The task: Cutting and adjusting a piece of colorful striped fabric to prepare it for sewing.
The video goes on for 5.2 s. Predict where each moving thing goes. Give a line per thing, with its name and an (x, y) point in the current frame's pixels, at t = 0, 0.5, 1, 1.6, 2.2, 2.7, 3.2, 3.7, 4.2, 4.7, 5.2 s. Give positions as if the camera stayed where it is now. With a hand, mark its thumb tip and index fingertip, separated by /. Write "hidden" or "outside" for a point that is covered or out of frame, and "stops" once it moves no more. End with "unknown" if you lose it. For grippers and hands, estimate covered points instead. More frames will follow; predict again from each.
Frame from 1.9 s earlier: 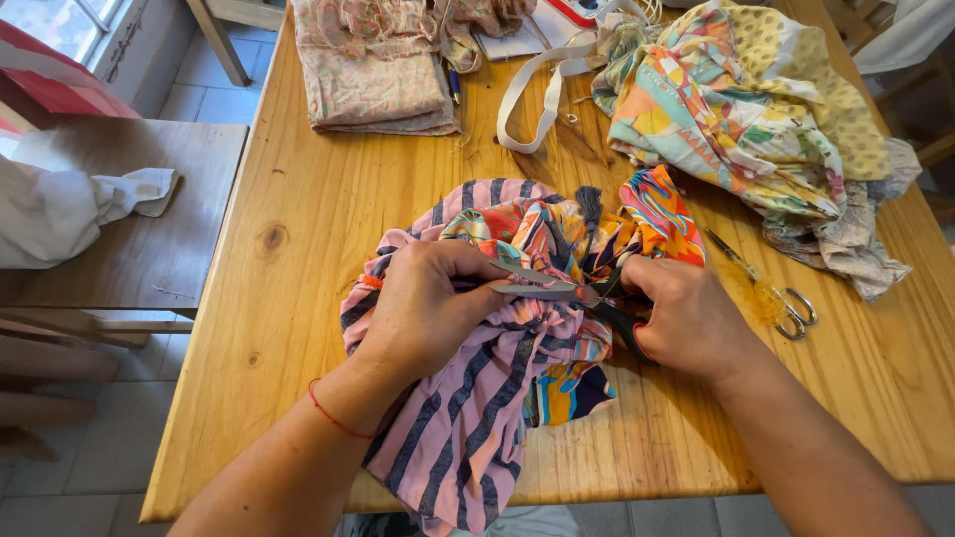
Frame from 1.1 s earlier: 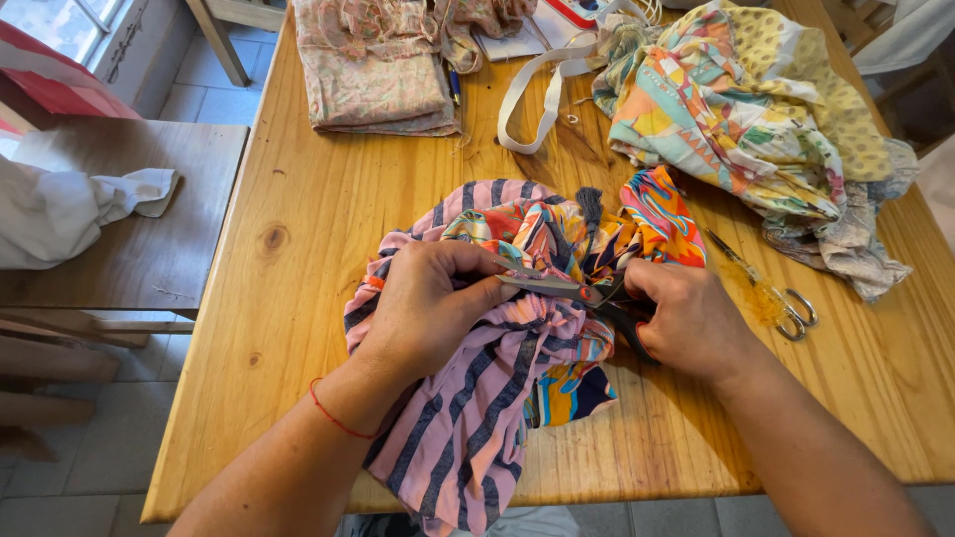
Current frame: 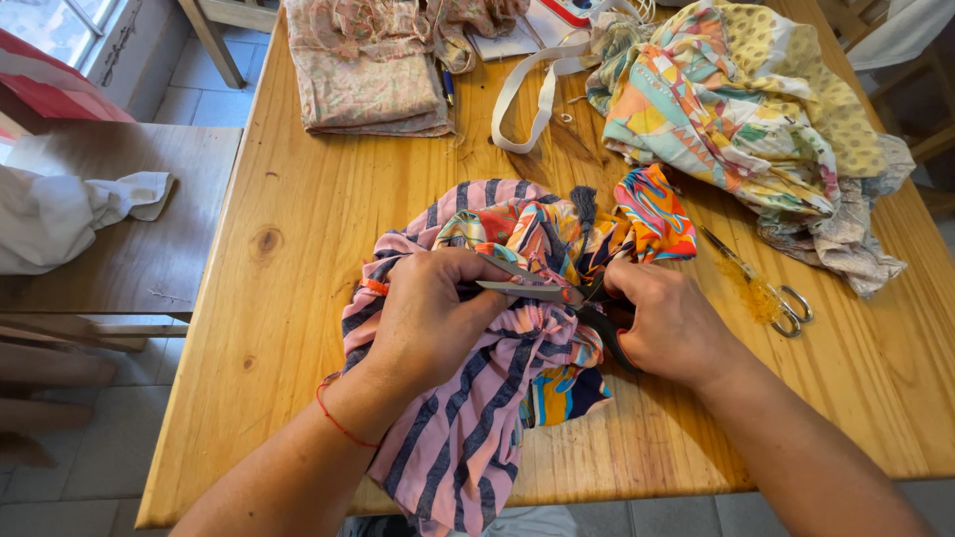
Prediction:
pink striped and multicolored fabric: (497, 343) (497, 344) (497, 348) (492, 338) (494, 335) (498, 340) (494, 340) (476, 332) (481, 308) (473, 324) (469, 330)
scissors with black and red handles: (582, 303) (580, 302) (574, 306) (692, 212) (732, 227) (740, 234) stops
left hand: (507, 293)/(517, 279) (514, 297)/(522, 284) (523, 304)/(531, 294) (497, 286)/(504, 274) (474, 286)/(471, 279) (514, 280)/(505, 289) (492, 269)/(485, 257) (394, 220)/(393, 224) (346, 206)/(350, 186) (456, 284)/(446, 236) (454, 264)/(454, 259)
right hand: (587, 334)/(616, 305) (609, 318)/(615, 305) (593, 317)/(606, 306) (649, 267)/(703, 238) (724, 275)/(766, 238) (526, 290)/(505, 272) (518, 278)/(518, 269) (587, 210)/(594, 212) (616, 191)/(613, 169) (540, 285)/(526, 274) (481, 248)/(478, 246)

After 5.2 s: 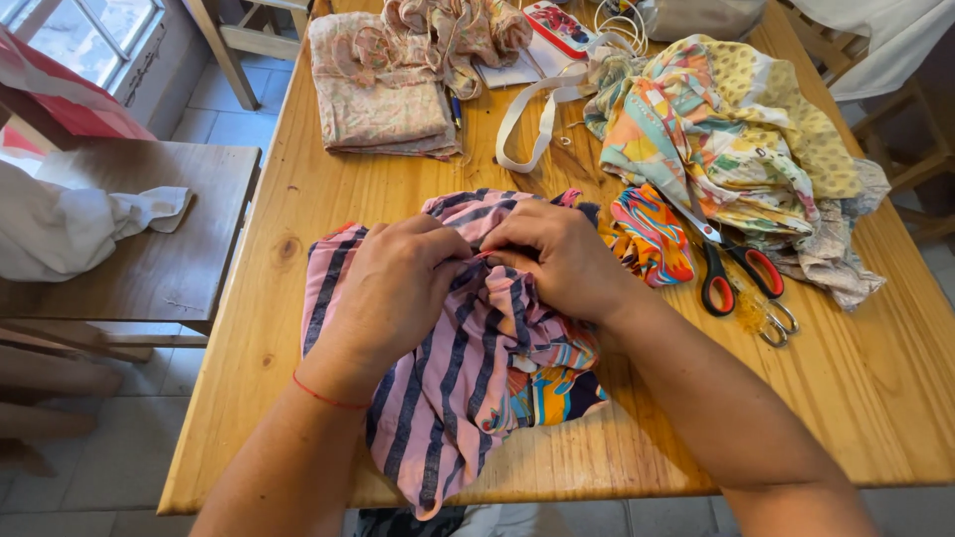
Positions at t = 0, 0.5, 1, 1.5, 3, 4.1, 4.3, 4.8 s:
pink striped and multicolored fabric: (475, 331) (476, 328) (476, 328) (486, 308) (481, 307) (497, 318) (487, 310) (489, 311)
left hand: (462, 270)/(462, 265) (466, 240)/(474, 253) (483, 259)/(476, 265) (366, 233)/(355, 226) (349, 250)/(350, 257) (499, 284)/(502, 291) (392, 232)/(393, 239) (489, 219)/(494, 226)
right hand: (487, 255)/(484, 253) (507, 250)/(482, 212) (501, 254)/(501, 257) (638, 200)/(642, 190) (628, 223)/(630, 226) (546, 270)/(538, 273) (654, 199)/(657, 203) (571, 238)/(556, 222)

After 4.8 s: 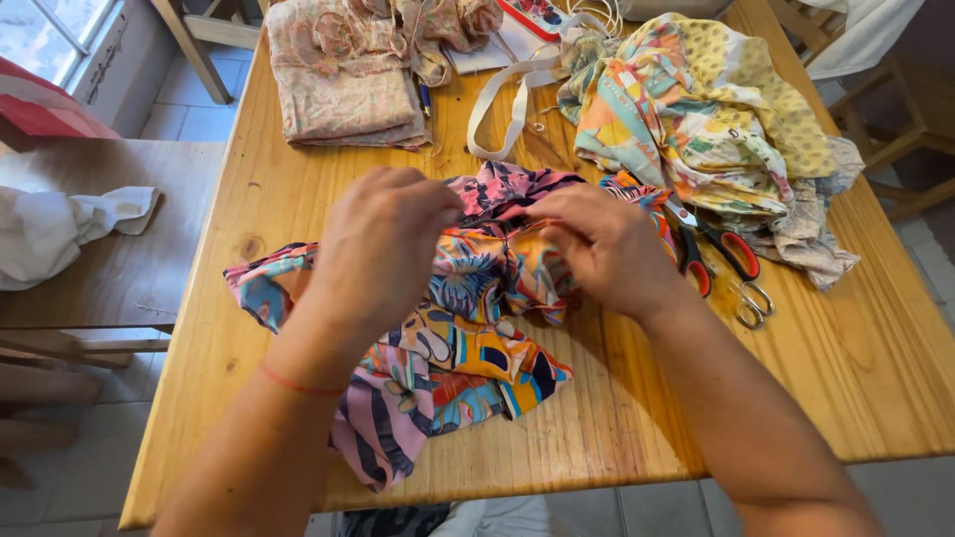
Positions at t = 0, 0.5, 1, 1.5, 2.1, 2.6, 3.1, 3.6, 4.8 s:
pink striped and multicolored fabric: (460, 306) (478, 313) (455, 311) (477, 318) (445, 291) (469, 309) (478, 301) (455, 312) (450, 311)
scissors with black and red handles: (695, 228) (695, 228) (695, 228) (695, 228) (695, 228) (695, 228) (747, 228) (707, 242) (558, 351)
left hand: (455, 211)/(461, 218) (496, 269)/(496, 273) (385, 244)/(389, 243) (496, 272)/(499, 269) (515, 305)/(514, 333) (479, 258)/(482, 279) (488, 256)/(494, 277) (487, 266)/(486, 299) (473, 254)/(475, 281)
right hand: (542, 228)/(526, 211) (526, 263)/(520, 268) (575, 224)/(577, 230) (532, 262)/(517, 233) (528, 314)/(519, 331) (709, 243)/(710, 241) (688, 271)/(709, 252) (695, 270)/(732, 247) (610, 415)/(561, 410)

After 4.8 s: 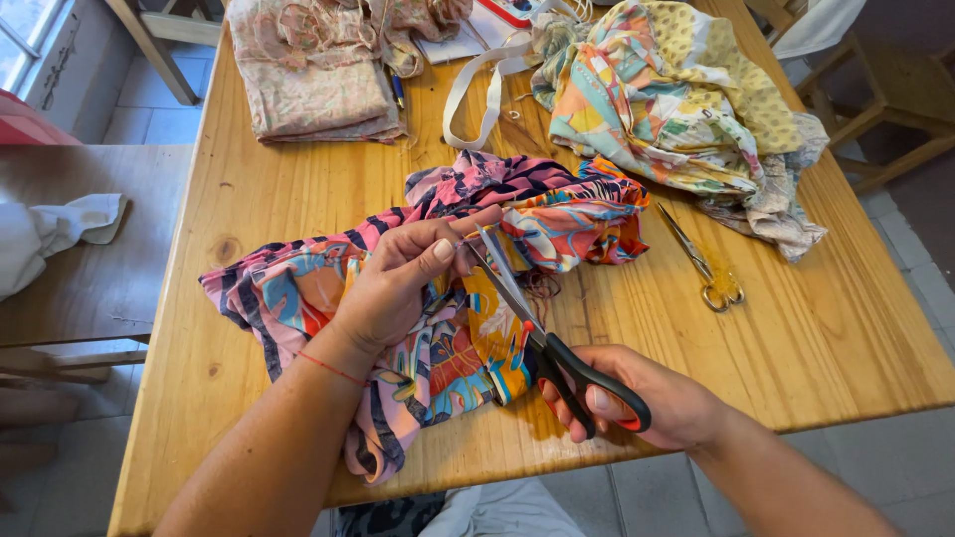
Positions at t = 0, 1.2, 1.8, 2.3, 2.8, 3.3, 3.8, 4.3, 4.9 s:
pink striped and multicolored fabric: (433, 306) (449, 315) (455, 259) (439, 286) (508, 141) (516, 181) (513, 174) (454, 272) (478, 292)
scissors with black and red handles: (539, 339) (710, 260) (760, 281) stops
left hand: (453, 247)/(457, 275) (477, 265)/(488, 284) (242, 319)/(245, 305) (308, 230)/(283, 181) (286, 62)/(258, 39) (407, 228)/(412, 206) (289, 132)/(298, 146) (184, 432)/(229, 379) (343, 347)/(400, 310)
right hand: (596, 399)/(549, 397) (727, 285)/(744, 284) (794, 183)/(791, 198) (538, 258)/(523, 198) (709, 95)/(720, 111) (581, 273)/(585, 256) (721, 210)/(691, 186) (689, 359)/(658, 354) (620, 325)/(592, 300)

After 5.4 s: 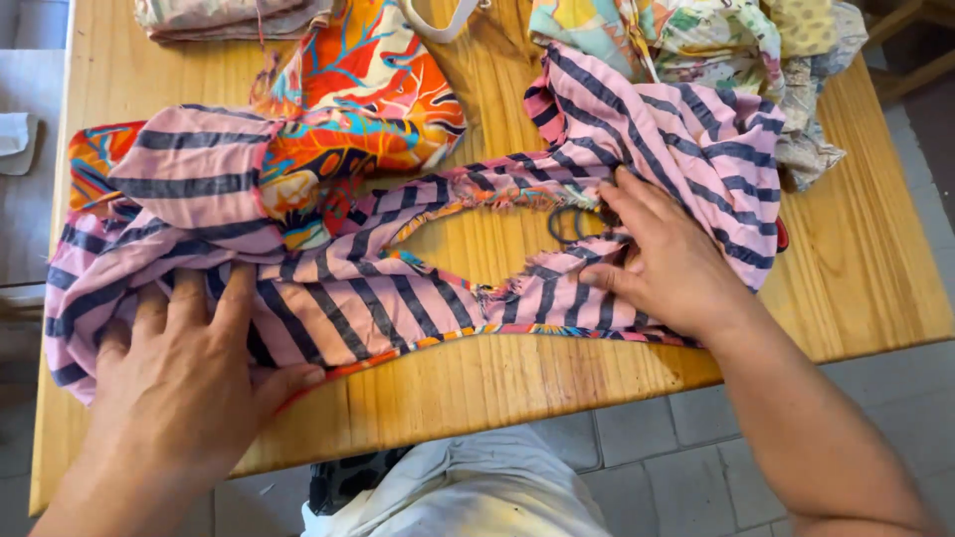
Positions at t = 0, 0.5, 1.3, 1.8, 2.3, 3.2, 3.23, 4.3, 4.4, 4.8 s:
pink striped and multicolored fabric: (425, 209) (412, 207) (403, 209) (418, 229) (461, 187) (442, 186) (440, 187) (429, 193) (421, 195) (439, 232)
left hand: (320, 371)/(243, 270) (407, 224)/(377, 111) (409, 231)/(397, 136) (389, 145)/(393, 112) (319, 104)/(275, 102) (257, 197)/(243, 114) (247, 201)/(230, 105) (336, 321)/(350, 331) (307, 343)/(324, 343) (215, 420)/(239, 409)
right hand: (584, 275)/(602, 185) (490, 164)/(492, 158) (462, 262)/(461, 275) (457, 176)/(452, 124) (568, 85)/(558, 84) (487, 263)/(451, 170) (493, 261)/(456, 166) (632, 284)/(602, 285) (650, 286)/(627, 291) (652, 355)/(612, 359)

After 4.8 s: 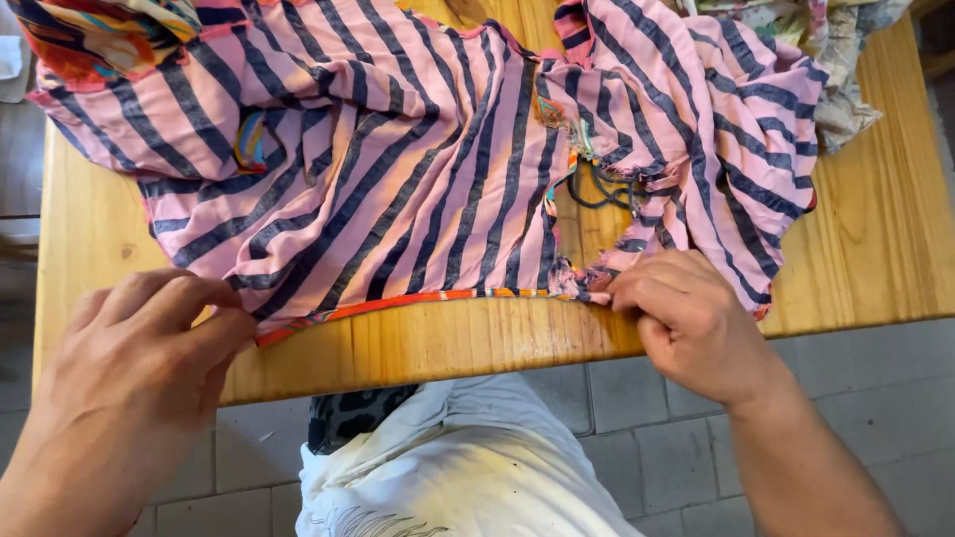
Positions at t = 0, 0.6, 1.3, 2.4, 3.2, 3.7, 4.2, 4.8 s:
pink striped and multicolored fabric: (455, 164) (461, 154) (440, 119) (450, 159) (453, 181) (458, 180) (458, 172) (456, 171)
left hand: (220, 344)/(244, 335) (442, 271)/(440, 166) (501, 186)/(498, 197) (429, 244)/(385, 114) (283, 357)/(311, 335) (312, 340)/(326, 338) (407, 302)/(420, 307) (406, 300)/(420, 307)
right hand: (664, 305)/(624, 307) (594, 296)/(616, 190) (558, 131)/(542, 102) (555, 249)/(552, 151) (559, 316)/(559, 299) (474, 338)/(471, 320) (449, 299)/(442, 283) (430, 324)/(430, 292)

